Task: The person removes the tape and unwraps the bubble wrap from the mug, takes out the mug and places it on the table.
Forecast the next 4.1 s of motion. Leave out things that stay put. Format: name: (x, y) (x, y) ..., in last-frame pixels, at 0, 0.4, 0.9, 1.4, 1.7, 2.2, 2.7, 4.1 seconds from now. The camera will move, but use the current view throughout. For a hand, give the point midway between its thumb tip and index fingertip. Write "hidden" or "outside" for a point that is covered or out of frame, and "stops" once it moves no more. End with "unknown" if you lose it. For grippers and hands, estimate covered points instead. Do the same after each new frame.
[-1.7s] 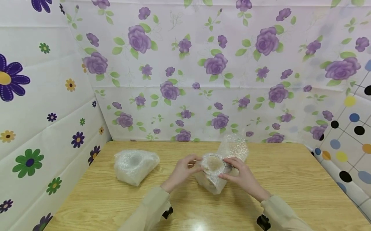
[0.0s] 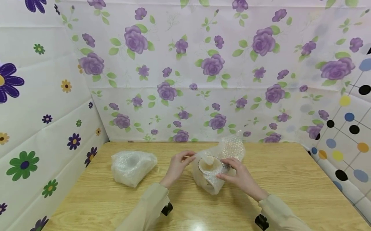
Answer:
left hand: (193, 154) (189, 152) (184, 148) (180, 150) (178, 152) (176, 156) (178, 156) (187, 154)

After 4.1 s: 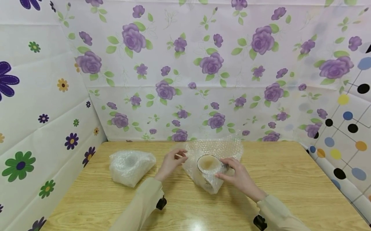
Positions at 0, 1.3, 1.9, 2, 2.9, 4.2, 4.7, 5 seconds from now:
left hand: (185, 153) (198, 160) stops
right hand: (215, 166) (214, 167) (215, 166) (215, 166) (215, 160) stops

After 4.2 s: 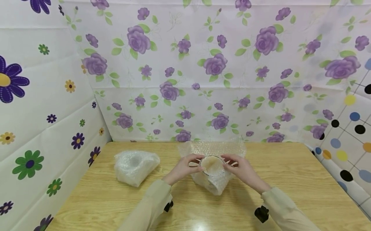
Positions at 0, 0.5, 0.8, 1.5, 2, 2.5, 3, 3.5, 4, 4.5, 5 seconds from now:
bubble wrap sheet: (215, 166) (215, 166) (216, 167) (218, 169) (220, 171) (223, 173) stops
right hand: (218, 159) (218, 160) (219, 160) (227, 164) (238, 171) (244, 177) (251, 182) (253, 192) (251, 195) (247, 183) (244, 172)

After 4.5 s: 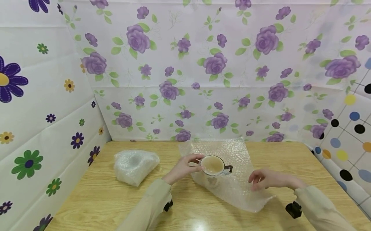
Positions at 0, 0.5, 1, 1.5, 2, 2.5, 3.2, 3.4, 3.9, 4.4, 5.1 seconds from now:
right hand: (247, 183) (244, 172) (236, 162) (227, 157) (221, 156) (217, 159) stops

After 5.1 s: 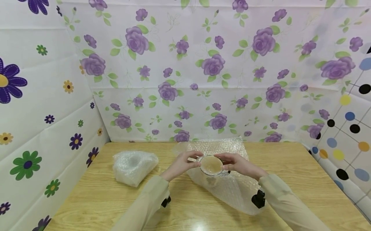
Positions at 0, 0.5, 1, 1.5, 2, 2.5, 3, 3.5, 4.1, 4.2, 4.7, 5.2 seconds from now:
bubble wrap sheet: (220, 176) (220, 176) (219, 176) (217, 176) (216, 177) (214, 177) stops
left hand: (200, 158) (197, 158) (193, 158) (184, 163) (178, 170) (176, 171) (175, 173) (176, 176) (181, 181) (179, 181) (179, 181) (177, 182)

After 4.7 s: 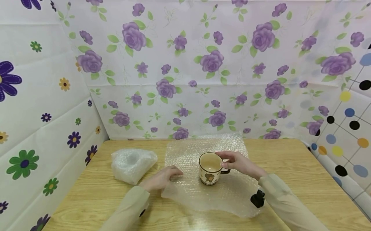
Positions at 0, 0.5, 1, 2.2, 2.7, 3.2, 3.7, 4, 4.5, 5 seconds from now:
cream mug with bear print: (210, 169) (210, 169) (210, 169) (210, 169) (210, 169) (210, 169) (210, 170) (211, 170) (221, 168) (234, 163)
right hand: (215, 158) (215, 158) (215, 157) (221, 165) (221, 166) (221, 167) (222, 168) (223, 167) (232, 165) (245, 161)

